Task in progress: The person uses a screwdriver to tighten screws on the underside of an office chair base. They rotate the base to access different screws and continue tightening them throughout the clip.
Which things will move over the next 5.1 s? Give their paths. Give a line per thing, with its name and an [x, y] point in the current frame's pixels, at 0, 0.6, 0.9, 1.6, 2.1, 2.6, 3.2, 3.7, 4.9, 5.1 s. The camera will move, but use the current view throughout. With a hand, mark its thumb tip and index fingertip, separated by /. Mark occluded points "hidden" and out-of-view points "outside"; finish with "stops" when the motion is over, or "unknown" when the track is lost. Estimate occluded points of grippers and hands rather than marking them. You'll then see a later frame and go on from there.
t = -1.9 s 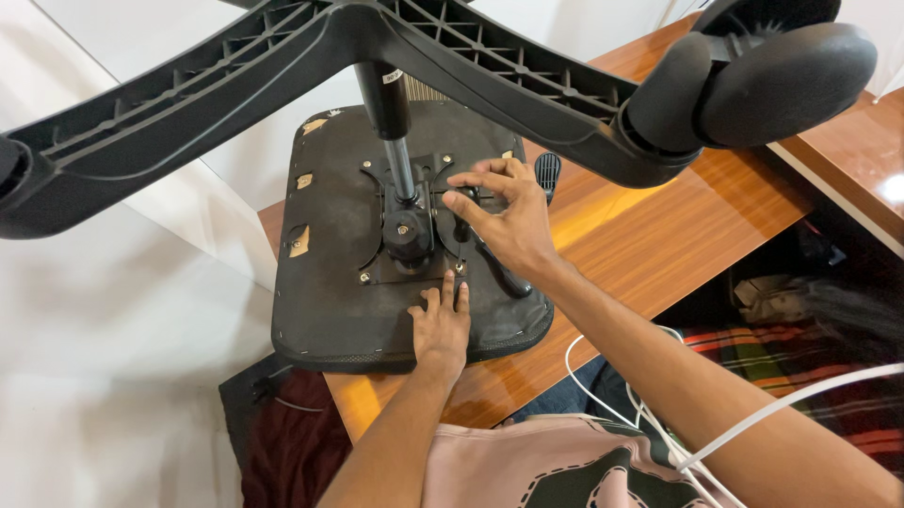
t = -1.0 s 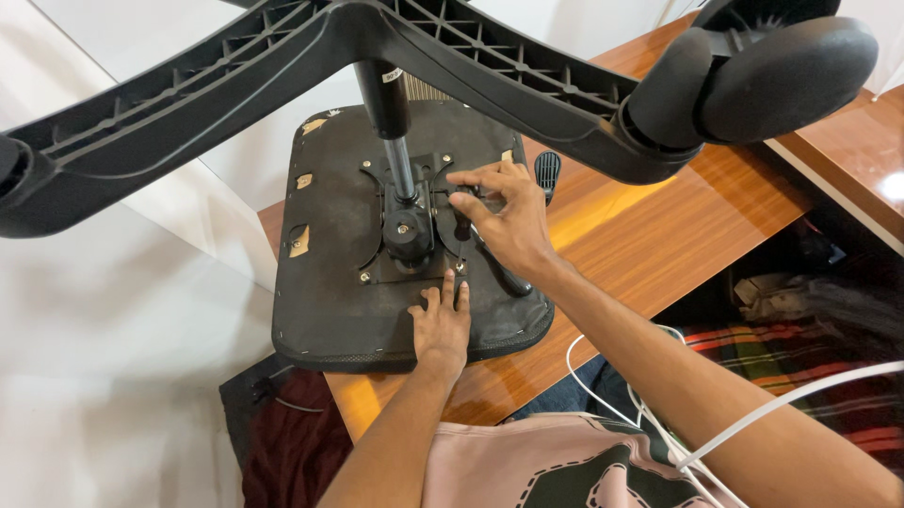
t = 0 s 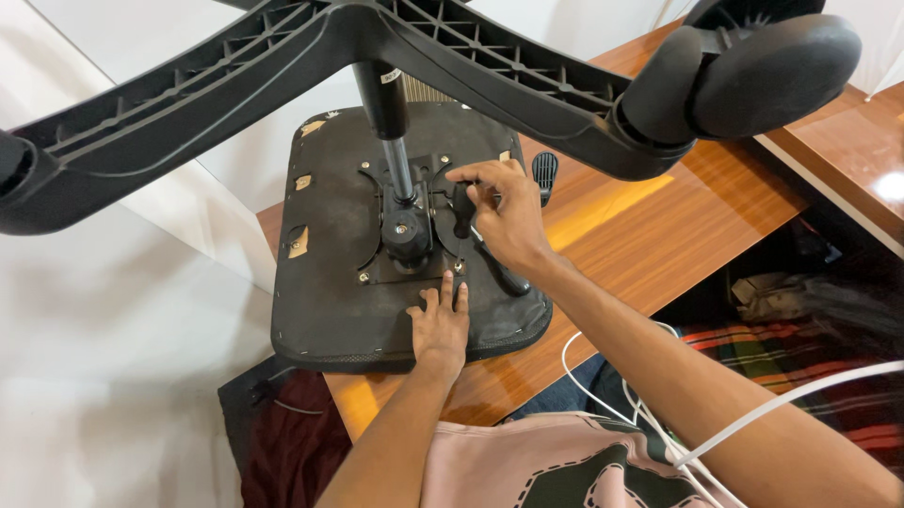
right hand: [467, 192]/[449, 174] [458, 198]/[449, 179] [472, 190]/[456, 173] [467, 194]/[455, 173] [456, 197]/[450, 180] [476, 193]/[460, 171] [462, 206]/[449, 184] [464, 206]/[436, 186] [471, 210]/[450, 188] [463, 207]/[452, 192]

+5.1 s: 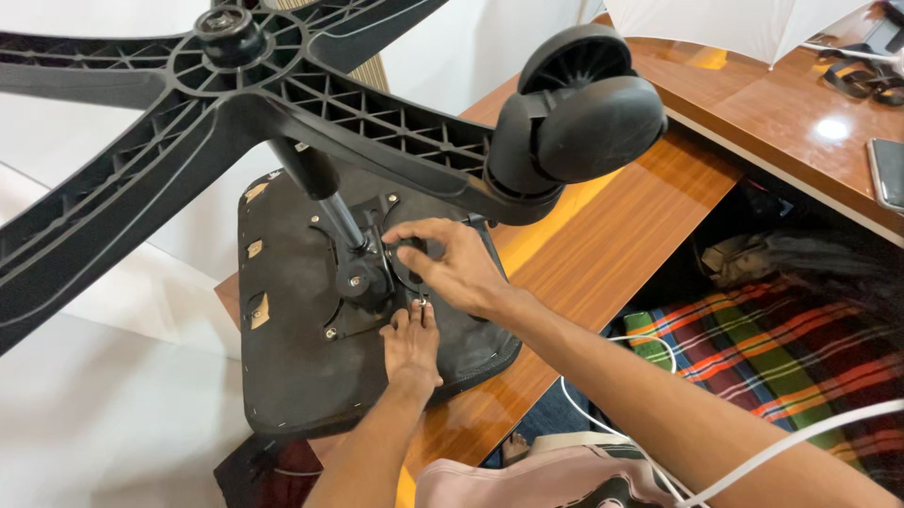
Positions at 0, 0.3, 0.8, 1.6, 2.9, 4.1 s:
left hand: [434, 385]/[424, 301] [421, 359]/[424, 298] [428, 374]/[430, 302] [417, 351]/[422, 301] [418, 360]/[423, 309] [413, 364]/[426, 306]
right hand: [405, 251]/[392, 238] [401, 251]/[392, 231] [414, 254]/[397, 233] [405, 259]/[393, 237] [428, 267]/[417, 254] [408, 258]/[393, 235]

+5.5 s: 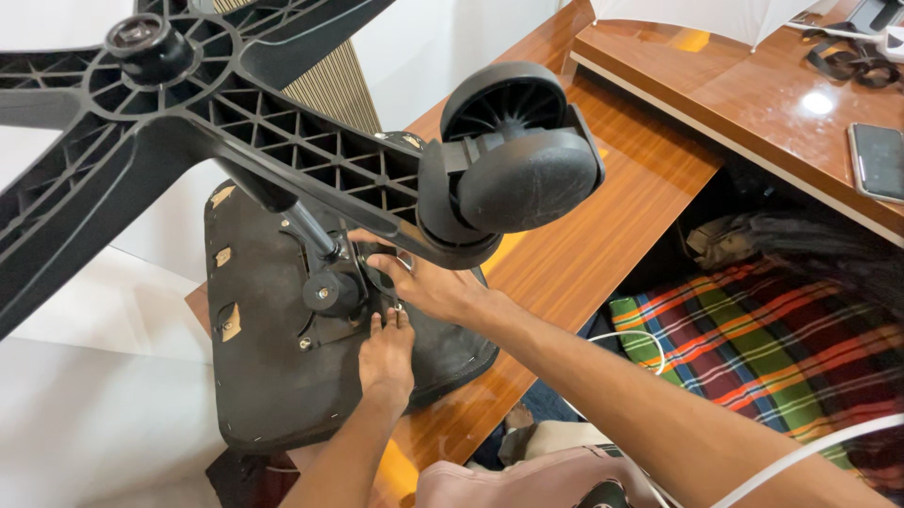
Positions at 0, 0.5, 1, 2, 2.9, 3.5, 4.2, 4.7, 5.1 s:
right hand: [372, 262]/[354, 236] [356, 262]/[337, 240] [365, 255]/[355, 243] [360, 267]/[342, 245] [360, 252]/[344, 229] [387, 262]/[356, 235] [348, 269]/[335, 243] [360, 265]/[336, 241] [351, 261]/[334, 241]

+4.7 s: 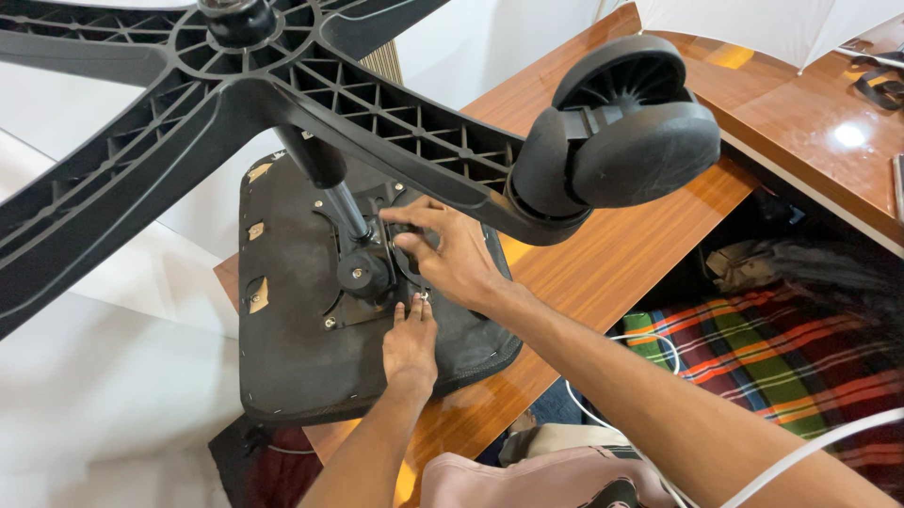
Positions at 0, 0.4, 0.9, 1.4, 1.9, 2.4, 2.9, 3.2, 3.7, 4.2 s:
right hand: [406, 245]/[384, 219] [397, 241]/[383, 219] [396, 243]/[377, 218] [413, 249]/[388, 224] [421, 244]/[398, 221] [411, 246]/[394, 216] [402, 241]/[388, 218] [413, 235]/[392, 214] [429, 256]/[395, 225] [440, 244]/[400, 213]

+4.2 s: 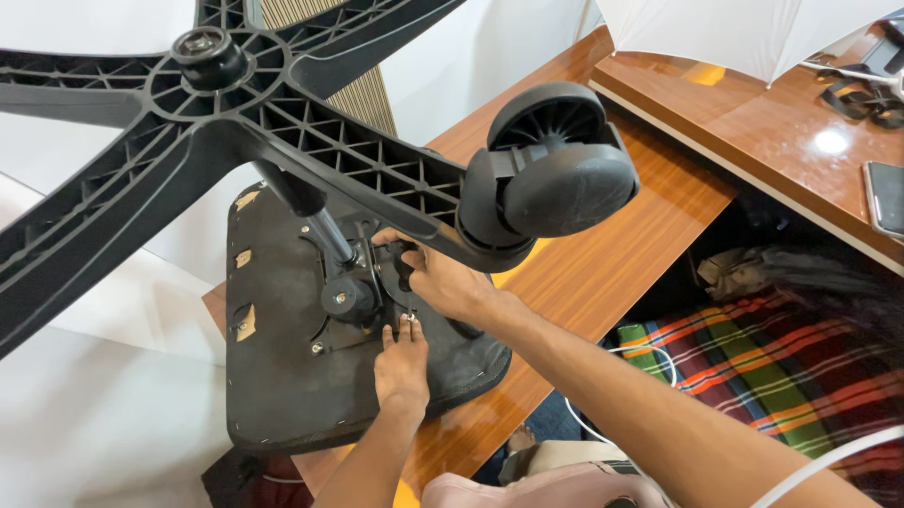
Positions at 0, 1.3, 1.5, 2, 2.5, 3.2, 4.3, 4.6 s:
small silver screw: [411, 316] [440, 341] [436, 342] [420, 346] [423, 340] [401, 332] [387, 342] [390, 340]
right hand: [419, 267]/[379, 238] [409, 280]/[368, 254] [395, 282]/[380, 255] [379, 291]/[368, 265] [386, 278]/[378, 251] [413, 279]/[385, 250] [413, 279]/[372, 256] [394, 280]/[370, 254]

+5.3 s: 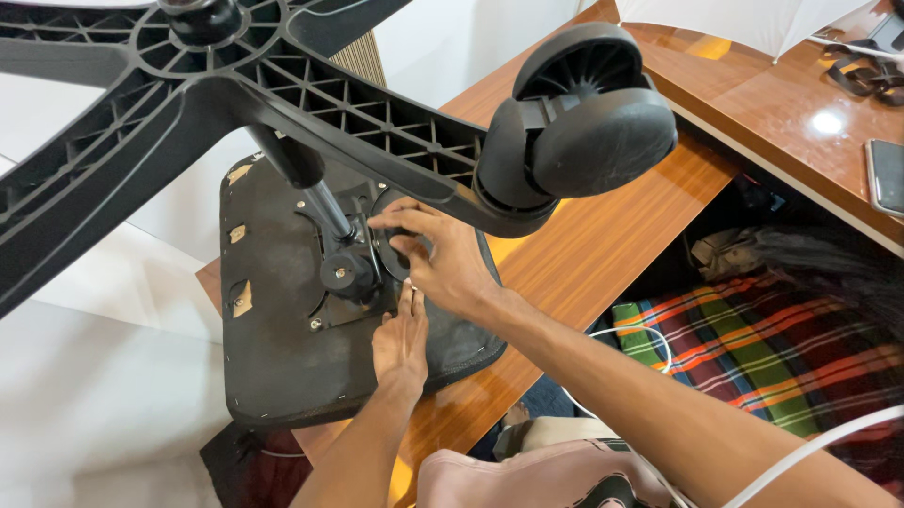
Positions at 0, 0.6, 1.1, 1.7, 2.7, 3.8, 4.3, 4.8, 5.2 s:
black office chair: [326, 202] [326, 202] [326, 202] [308, 199] [326, 211] [400, 206] [388, 193] [368, 189] [364, 189]
black-handled screwdriver: [401, 254] [467, 234] [448, 252] [480, 228] [518, 329] hidden [578, 381] [555, 211] [496, 234]
small silver screw: [411, 285] [385, 266] [417, 248] stops
left hand: [404, 349]/[411, 285] [387, 274]/[390, 244] [426, 366]/[410, 333] [287, 384]/[240, 408] [372, 379]/[348, 394] [387, 356]/[363, 357] [389, 340]/[327, 361] [445, 367]/[446, 377] [431, 374]/[426, 383]
right hand: [405, 247]/[375, 225] [478, 210]/[483, 207] [444, 232]/[442, 201] [482, 168]/[478, 177] [482, 327]/[501, 327] [501, 356]/[518, 349] [522, 339]/[527, 331] [537, 227]/[554, 170] [498, 256]/[488, 225]

